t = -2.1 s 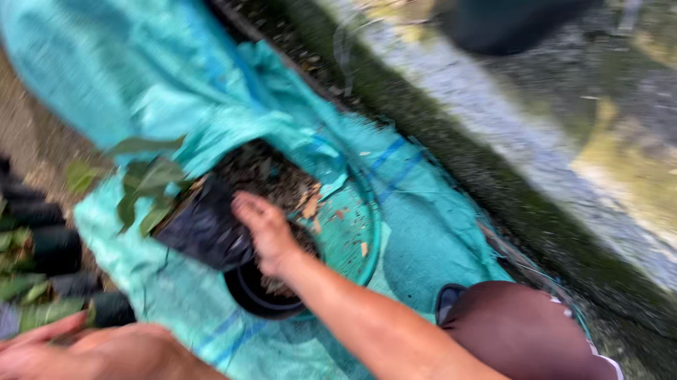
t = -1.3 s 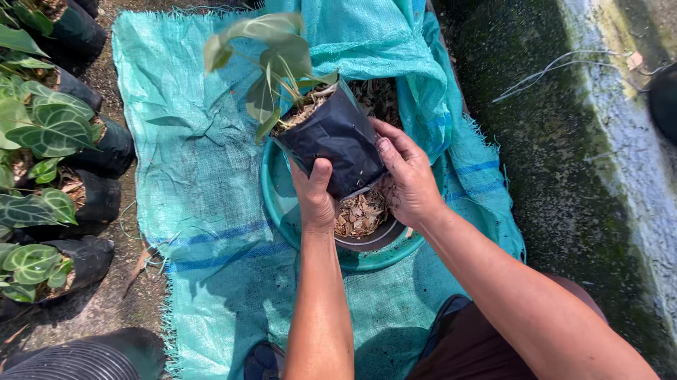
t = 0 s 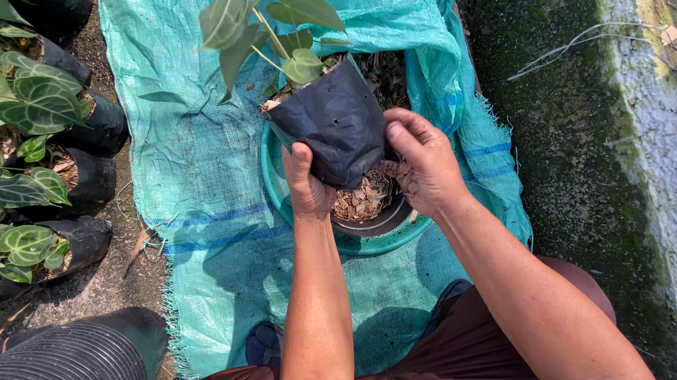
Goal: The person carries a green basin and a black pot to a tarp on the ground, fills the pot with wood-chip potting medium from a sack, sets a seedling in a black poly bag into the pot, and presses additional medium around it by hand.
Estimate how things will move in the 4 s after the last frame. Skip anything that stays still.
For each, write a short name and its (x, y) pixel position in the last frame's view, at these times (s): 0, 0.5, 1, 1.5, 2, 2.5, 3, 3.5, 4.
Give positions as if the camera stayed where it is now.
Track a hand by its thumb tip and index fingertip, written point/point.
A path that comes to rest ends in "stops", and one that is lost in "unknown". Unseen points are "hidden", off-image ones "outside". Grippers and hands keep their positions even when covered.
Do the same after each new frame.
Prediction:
seedling with heart-shaped veined leaves: (281, 53) (305, 52) (299, 64) (266, 74) (315, 72) (287, 71) (313, 74) (376, 77) (312, 93)
black poly grow bag: (332, 125) (339, 135) (344, 130) (323, 132) (362, 130) (350, 131) (370, 148) (409, 151) (374, 159)
left hand: (297, 153)/(303, 109) (293, 141)/(304, 109) (308, 144)/(310, 104) (271, 156)/(297, 118) (310, 143)/(325, 105) (282, 144)/(313, 107) (296, 148)/(326, 119) (350, 148)/(362, 115) (318, 179)/(333, 148)
right hand: (402, 132)/(392, 128) (393, 133)/(385, 125) (394, 133)/(396, 124) (376, 151)/(380, 144) (417, 141)/(415, 133) (394, 162)/(396, 145) (421, 147)/(413, 148) (451, 149)/(441, 129) (420, 165)/(421, 166)

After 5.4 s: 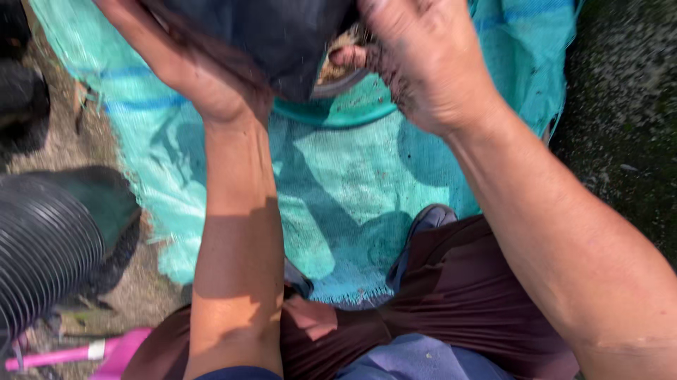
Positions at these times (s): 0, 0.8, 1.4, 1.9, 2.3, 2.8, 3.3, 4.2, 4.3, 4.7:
black poly grow bag: (264, 34) outside outside outside outside outside outside outside outside outside
right hand: (371, 12)/(369, 26) outside outside outside outside outside outside outside outside outside

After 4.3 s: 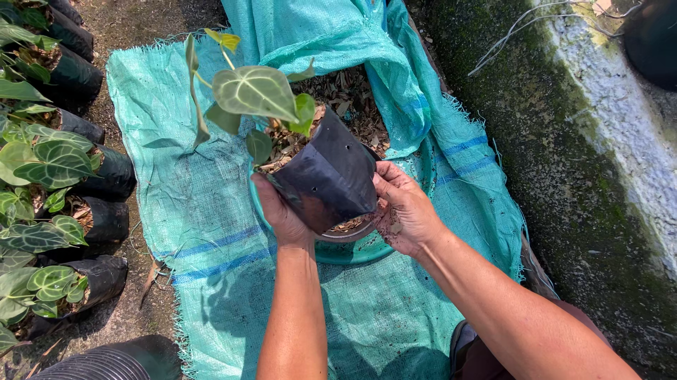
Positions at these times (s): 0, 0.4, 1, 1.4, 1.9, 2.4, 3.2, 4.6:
seedling with heart-shaped veined leaves: (259, 108) (257, 133) (244, 137) (255, 147) (258, 147) (276, 153) (300, 164) (318, 178)
black poly grow bag: (326, 177) (337, 167) (326, 163) (334, 164) (321, 166) (336, 167) (362, 164) outside
left hand: (253, 179)/(275, 144) (264, 177)/(268, 135) (259, 166)/(291, 144) (264, 171)/(298, 146) (267, 167)/(291, 135) (287, 170)/(316, 140) (301, 172)/(321, 146) (288, 186)/(313, 157)
right hand: (376, 175)/(372, 170) (380, 175)/(378, 166) (389, 164)/(383, 152) (388, 156)/(389, 151) (383, 176)/(380, 145) (395, 157)/(394, 142) (419, 145)/(417, 142) outside

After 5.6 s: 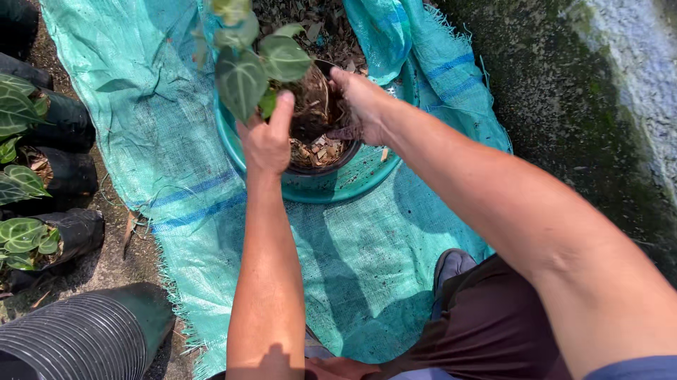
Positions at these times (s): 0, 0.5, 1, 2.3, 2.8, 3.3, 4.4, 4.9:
seedling with heart-shaped veined leaves: (273, 76) (294, 102) (312, 116) (315, 110) (304, 121) (309, 119) (303, 123) (300, 127)
left hand: (285, 99)/(274, 81) (312, 145)/(274, 97) (304, 144)/(296, 106) (303, 141)/(295, 117) (299, 151)/(289, 132) (301, 148)/(289, 126) stops
right hand: (333, 68)/(313, 93) (316, 101)/(299, 116) (325, 98)/(309, 111) unknown

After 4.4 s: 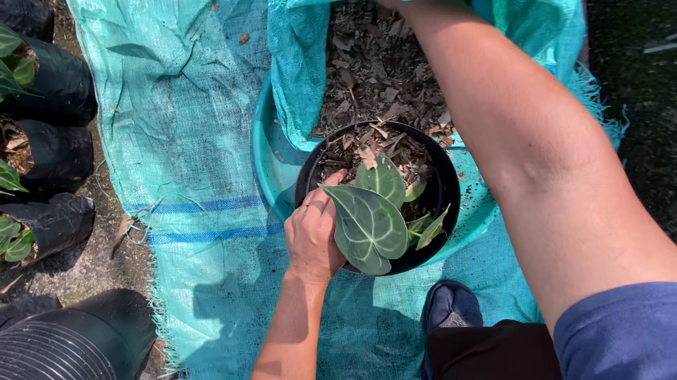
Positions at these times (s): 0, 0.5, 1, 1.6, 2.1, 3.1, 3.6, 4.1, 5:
seedling with heart-shaped veined leaves: (376, 216) (371, 224) (366, 220) (387, 216) (363, 217) (377, 210) (395, 212) stops
left hand: (353, 215)/(349, 187) (352, 221)/(351, 191) (346, 220)/(339, 196) (363, 206)/(357, 169) (353, 205)/(342, 171) (299, 198)/(294, 169) (322, 219)/(316, 204) (350, 234)/(343, 201) (319, 188)/(325, 158)

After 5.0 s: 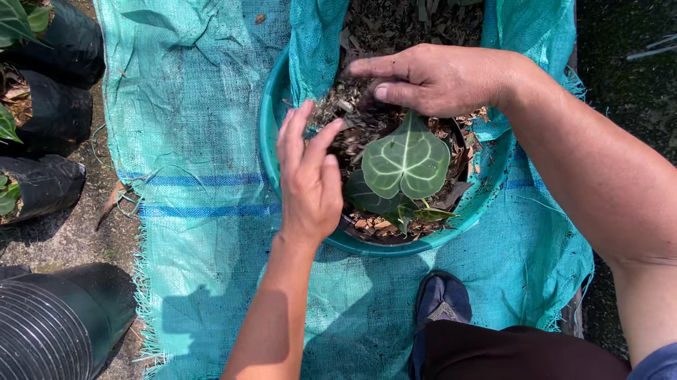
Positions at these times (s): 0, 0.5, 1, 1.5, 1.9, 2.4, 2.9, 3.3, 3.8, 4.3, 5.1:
seedling with heart-shaped veined leaves: (404, 174) (375, 183) (361, 182) (369, 179) (368, 175) (368, 175) (368, 175) (368, 175) (368, 175) (374, 168) (383, 146)
round black plastic pot: (389, 169) (372, 173) (357, 173) (361, 171) (361, 164) (361, 164) (361, 164) (361, 164) (361, 164) (371, 155) (381, 143)
left hand: (328, 162)/(336, 134) (305, 189)/(303, 161) (343, 254)/(329, 233) (417, 248)/(394, 214) (414, 241)/(398, 211) (401, 230)/(391, 212) (401, 236)/(397, 224) (410, 239)/(402, 219) (348, 245)/(333, 216) (371, 241)/(364, 220) (393, 229)/(380, 200)
right hand: (379, 93)/(354, 69) (429, 115)/(419, 115) (404, 78)/(415, 43) (410, 109)/(395, 83) (459, 68)/(457, 47) (476, 148)/(475, 117) (457, 187)/(450, 172) (440, 157)/(441, 148) unknown

